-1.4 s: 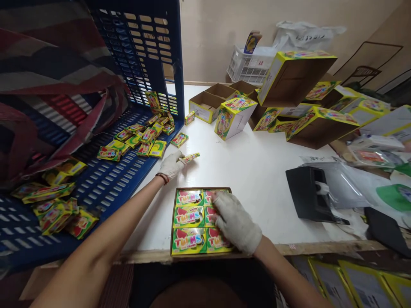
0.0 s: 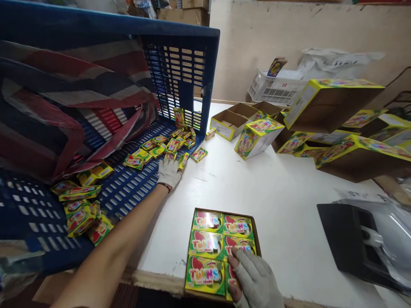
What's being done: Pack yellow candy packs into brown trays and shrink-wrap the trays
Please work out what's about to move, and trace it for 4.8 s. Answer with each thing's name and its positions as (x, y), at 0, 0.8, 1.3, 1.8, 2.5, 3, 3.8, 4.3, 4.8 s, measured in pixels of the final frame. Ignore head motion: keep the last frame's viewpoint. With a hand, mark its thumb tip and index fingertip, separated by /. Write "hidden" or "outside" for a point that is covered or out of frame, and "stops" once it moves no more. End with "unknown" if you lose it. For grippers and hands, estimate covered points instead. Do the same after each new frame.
yellow candy pack: (182, 161) (241, 297) (241, 282) (243, 286) stops
yellow candy pack: (170, 159) (224, 208) (224, 206) (245, 236) (240, 254) stops
yellow candy pack: hidden (173, 161) (173, 161) (173, 161) (236, 215) (238, 228) stops
yellow candy pack: hidden hidden hidden hidden hidden hidden hidden (196, 198) (200, 276)
left hand: (182, 171)/(180, 164) (223, 218)/(222, 212) (224, 216)/(223, 210) (199, 185)/(196, 177) (222, 219)/(230, 199) (230, 241)/(231, 242) (175, 161)/(166, 156) (198, 214)/(185, 194) (183, 202)/(181, 191)
right hand: (235, 280)/(229, 258) (246, 301)/(236, 270) (236, 287)/(233, 259) (246, 226)/(237, 219) (243, 206)/(239, 190) (235, 228)/(231, 215) (229, 236)/(227, 212) (225, 239)/(227, 212) (215, 265)/(200, 258)

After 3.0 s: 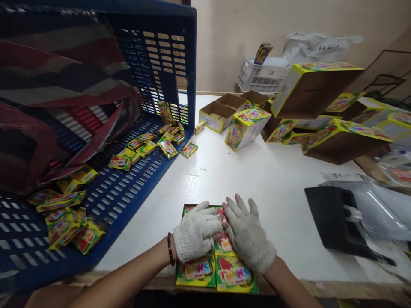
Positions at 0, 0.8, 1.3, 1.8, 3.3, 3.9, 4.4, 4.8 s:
yellow candy pack: hidden hidden (183, 193) (192, 269) stops
yellow candy pack: hidden hidden hidden (184, 195) (177, 216) (195, 237) stops
yellow candy pack: hidden hidden (168, 186) (168, 186) (168, 186) (172, 184) (177, 188) (195, 199)
left hand: (220, 231)/(221, 232) (162, 157)/(153, 153) (186, 209)/(171, 191) (172, 198)/(169, 187) (163, 220)/(177, 220) (175, 193)/(172, 182) (165, 190)/(177, 185) (188, 206)/(194, 199)
right hand: (225, 218)/(221, 205) (220, 225)/(217, 203) (214, 231)/(215, 203) (207, 256)/(192, 251) (203, 263)/(195, 240) (196, 227)/(193, 229) (185, 250)/(184, 223) (198, 196)/(195, 185)

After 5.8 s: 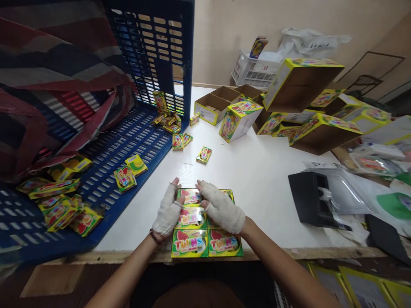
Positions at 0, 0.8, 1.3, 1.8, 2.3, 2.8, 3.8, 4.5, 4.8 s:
clear plastic cover: hidden hidden hidden outside (236, 223) (215, 224) (222, 220) stops
right hand: (204, 201)/(198, 184) (379, 177)/(374, 177) unknown

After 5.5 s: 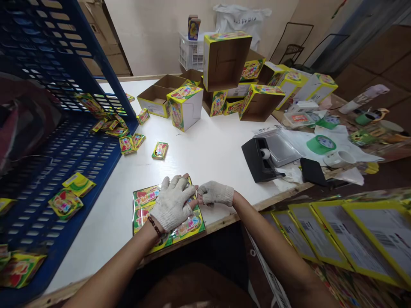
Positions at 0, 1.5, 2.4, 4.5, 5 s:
brown tray filled with candy packs: (168, 214) (182, 173) (182, 175) (187, 178) (188, 178)
clear plastic cover: (168, 212) (183, 171) (182, 174) (188, 176) (187, 176)
left hand: (195, 201)/(197, 189) (180, 201)/(186, 201) (190, 197)/(186, 201) (171, 205)/(175, 204) (170, 205)/(173, 208)
right hand: (198, 202)/(202, 200) (270, 179)/(272, 184) (193, 199)/(193, 206) (282, 180)/(279, 186) (244, 195)/(246, 204)

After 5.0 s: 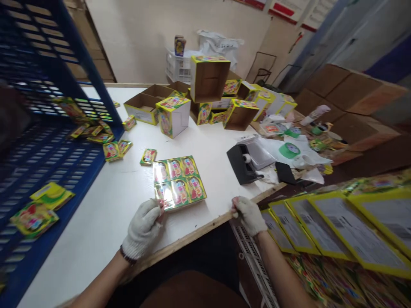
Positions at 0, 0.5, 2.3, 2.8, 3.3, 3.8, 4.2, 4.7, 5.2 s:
brown tray filled with candy packs: (179, 182) (177, 184) (334, 157) hidden hidden hidden hidden hidden hidden
empty brown tray with yellow sides: (173, 115) (173, 115) (173, 115) (173, 115) (166, 116) (182, 133) (190, 189) (184, 211) (184, 211)
clear plastic cover: (179, 181) (177, 183) (338, 152) hidden hidden hidden hidden hidden hidden
yellow candy pack: (149, 157) (149, 157) (149, 157) (149, 157) (149, 157) (149, 157) (149, 157) (149, 155) (135, 162)
left hand: (162, 211)/(165, 213) (164, 218)/(172, 206) (197, 201)/(201, 189) (184, 202)/(185, 196) (152, 192)/(156, 185) (153, 191)/(158, 186) (144, 177)/(144, 172) (139, 161)/(130, 153) (116, 161)/(119, 156)
right hand: (231, 195)/(233, 204) (171, 212)/(174, 223) outside/(362, 169) unknown

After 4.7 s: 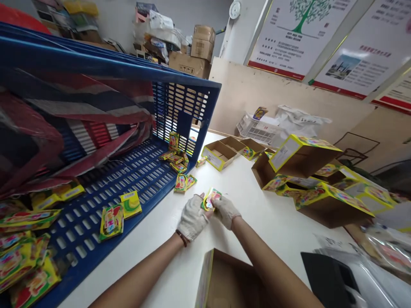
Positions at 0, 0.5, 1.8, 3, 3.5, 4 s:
yellow candy pack: (211, 201) (195, 199) (192, 199) (270, 267) outside outside
small bunch of yellow candy packs: (185, 183) (186, 183) (188, 193) (238, 251) outside (218, 300)
yellow candy pack: hidden hidden hidden (192, 197) (224, 237) (218, 238)
left hand: (204, 206)/(199, 192) (183, 192)/(187, 188) (185, 175)/(179, 167) (190, 201)/(188, 200) (220, 243)/(217, 238) (218, 246)/(214, 241)
right hand: (208, 195)/(209, 196) (192, 192)/(192, 194) (193, 201)/(191, 191) (254, 261)/(232, 240) outside (228, 302)/(219, 289)

